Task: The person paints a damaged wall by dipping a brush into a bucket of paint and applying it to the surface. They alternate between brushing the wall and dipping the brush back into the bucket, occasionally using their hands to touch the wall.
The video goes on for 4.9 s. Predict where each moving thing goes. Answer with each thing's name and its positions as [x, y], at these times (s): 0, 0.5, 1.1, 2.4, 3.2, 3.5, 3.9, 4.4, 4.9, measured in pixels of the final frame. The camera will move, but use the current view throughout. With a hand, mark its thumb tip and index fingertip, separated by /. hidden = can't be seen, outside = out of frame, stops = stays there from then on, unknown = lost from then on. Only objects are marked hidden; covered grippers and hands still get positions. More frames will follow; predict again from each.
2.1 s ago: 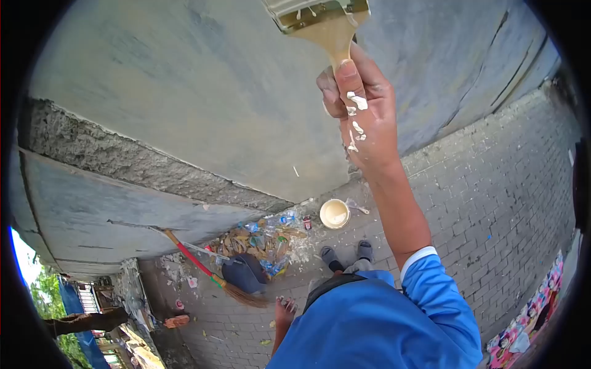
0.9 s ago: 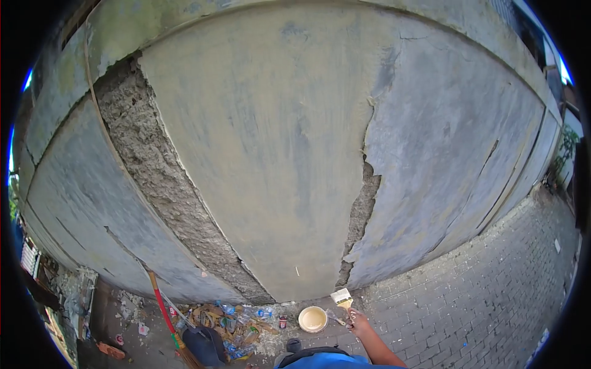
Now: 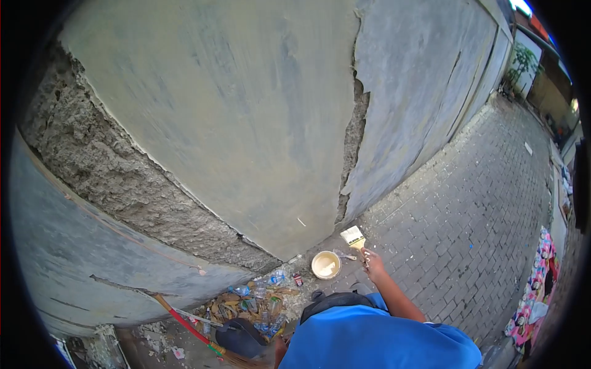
wide paintbrush with wooden handle: [356, 243] [359, 266] [330, 226] [314, 229] [334, 237] [334, 241] [330, 234] [335, 231] [330, 233]
left hand: [281, 330]/[286, 332] [303, 317]/[303, 316] [346, 313]/[344, 312] [351, 303]/[346, 304] [321, 273]/[318, 273] [310, 259]/[305, 260] [302, 252]/[299, 252] stops
right hand: [362, 250]/[360, 250] [363, 270]/[361, 273] [332, 235]/[331, 230] [320, 240]/[317, 227] [338, 242]/[334, 242] [335, 246]/[333, 245] [332, 238]/[331, 240] [339, 236]/[336, 236] [334, 238]/[333, 239]

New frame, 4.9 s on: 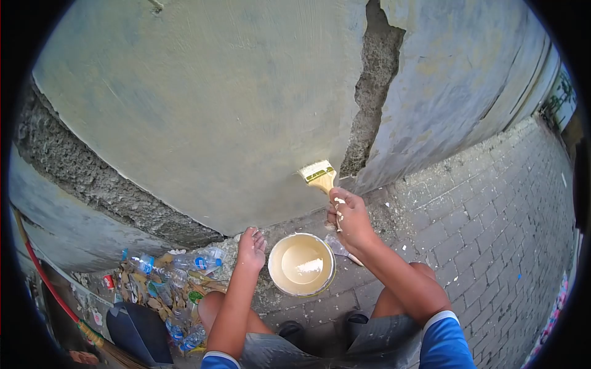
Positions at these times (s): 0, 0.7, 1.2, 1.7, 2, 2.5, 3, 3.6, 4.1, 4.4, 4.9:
wide paintbrush with wooden handle: [322, 179] [365, 88] [318, 196] [316, 192] [317, 169] [394, 118] [324, 163] [412, 34] [333, 163] [336, 71] [353, 128]
right hand: [331, 197]/[329, 199] [389, 123]/[361, 117] [324, 214]/[314, 217] [322, 199]/[315, 208] [327, 182]/[317, 189] [404, 148]/[377, 158] [334, 182]/[325, 192] [426, 88]/[388, 95] [344, 186]/[333, 198] [357, 104]/[339, 120] [367, 157]/[350, 168]

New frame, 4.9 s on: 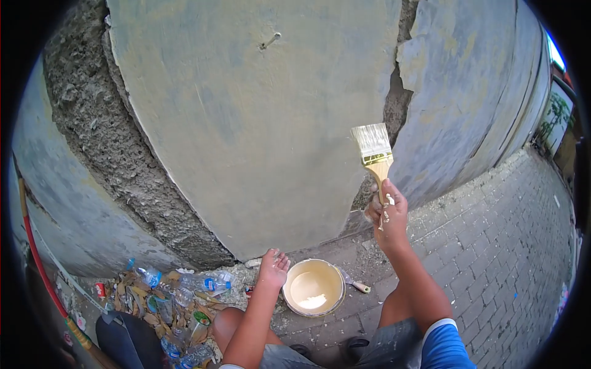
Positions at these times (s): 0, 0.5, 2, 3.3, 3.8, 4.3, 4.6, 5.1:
wide paintbrush with wooden handle: [378, 162] [340, 213] [330, 237] [349, 194] [326, 181] [357, 68] [361, 189] [325, 288]
left hand: [274, 248]/[276, 251] [285, 248]/[287, 251] [287, 252]/[289, 256] [291, 250]/[293, 253] [293, 248]/[295, 251] [297, 248]/[299, 252] [292, 251]/[293, 254] [276, 250]/[280, 251]
right hand: [387, 182]/[374, 191] [346, 222]/[340, 231] [337, 239]/[332, 248] [357, 211]/[347, 220] [337, 197]/[326, 207] [373, 93]/[349, 105] [374, 206]/[362, 218] [339, 290]/[342, 288]

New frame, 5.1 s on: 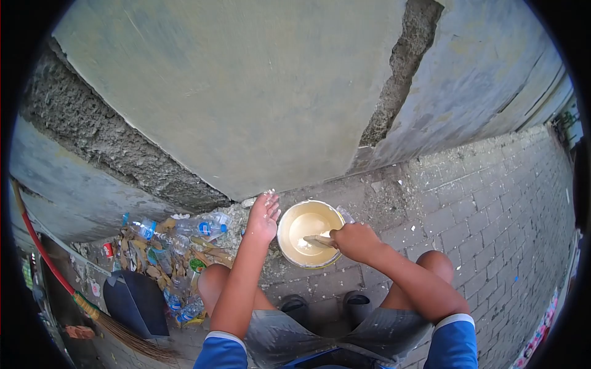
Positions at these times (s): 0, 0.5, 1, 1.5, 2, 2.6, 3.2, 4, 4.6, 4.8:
wide paintbrush with wooden handle: [321, 241] [307, 244] [303, 228] [292, 197] [284, 172] [291, 190] [287, 191] [286, 170] [341, 193] [345, 197]
left hand: [267, 191]/[272, 192] [245, 187]/[250, 182] [235, 188]/[240, 183] [230, 186]/[234, 183] [231, 185]/[235, 182] [231, 186]/[234, 184] [220, 192]/[222, 193] [219, 196]/[223, 195] [228, 203]/[231, 202] [229, 212]/[233, 211]
right hand: [337, 244]/[341, 242] [320, 244]/[320, 244] [320, 222]/[318, 219] [299, 207]/[296, 206] [292, 188]/[290, 188] [295, 202]/[294, 202] [285, 196]/[284, 197] [291, 177]/[288, 184] [345, 197]/[344, 210] [347, 200]/[349, 214]

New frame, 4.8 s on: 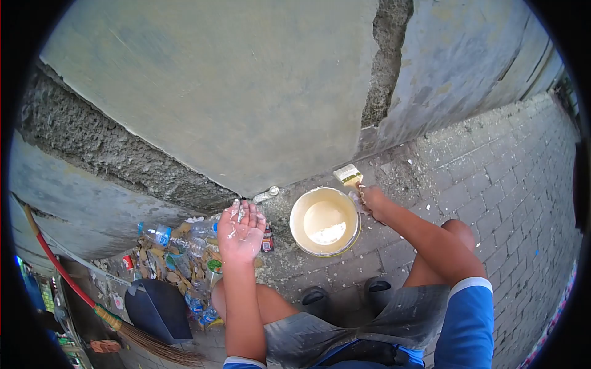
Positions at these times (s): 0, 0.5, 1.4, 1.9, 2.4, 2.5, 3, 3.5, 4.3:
wide paintbrush with wooden handle: [353, 180] [348, 128] [358, 123] [371, 112] [346, 145] [346, 138] [378, 100] [374, 157] [364, 149]
left hand: [236, 205]/[240, 204] [240, 223]/[245, 223] [273, 191]/[277, 191] [273, 193]/[278, 194] [277, 190]/[282, 190] [279, 190]/[283, 190] [278, 195]/[282, 197] stops
right hand: [356, 183]/[359, 197] [355, 143]/[351, 154] [364, 138]/[360, 151] [376, 130]/[372, 144] [351, 155]/[346, 167] [352, 150]/[348, 161] [387, 115]/[383, 138] [386, 162]/[392, 167] [373, 156]/[380, 161]

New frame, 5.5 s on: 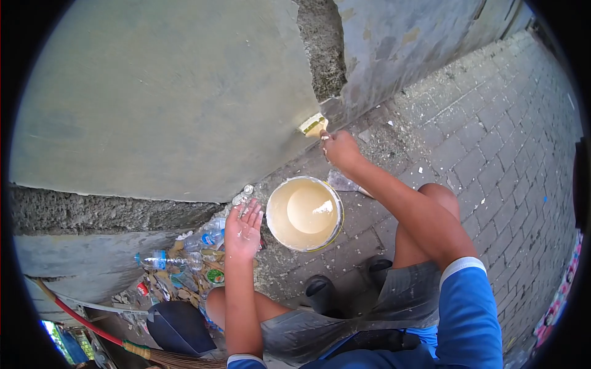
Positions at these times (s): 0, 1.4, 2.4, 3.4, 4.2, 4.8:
wide paintbrush with wooden handle: [316, 128] [299, 220] [309, 219] [313, 174] [322, 146] [300, 116]
left hand: [237, 205]/[244, 203] [224, 216]/[233, 212] [230, 221]/[237, 218] [235, 212]/[242, 207] [239, 212]/[247, 207] [236, 217]/[243, 213]
right hand: [322, 135]/[327, 146] [312, 217]/[312, 213] [320, 220]/[321, 213] [328, 176]/[330, 179] [333, 152]/[331, 160] [318, 132]/[316, 135]

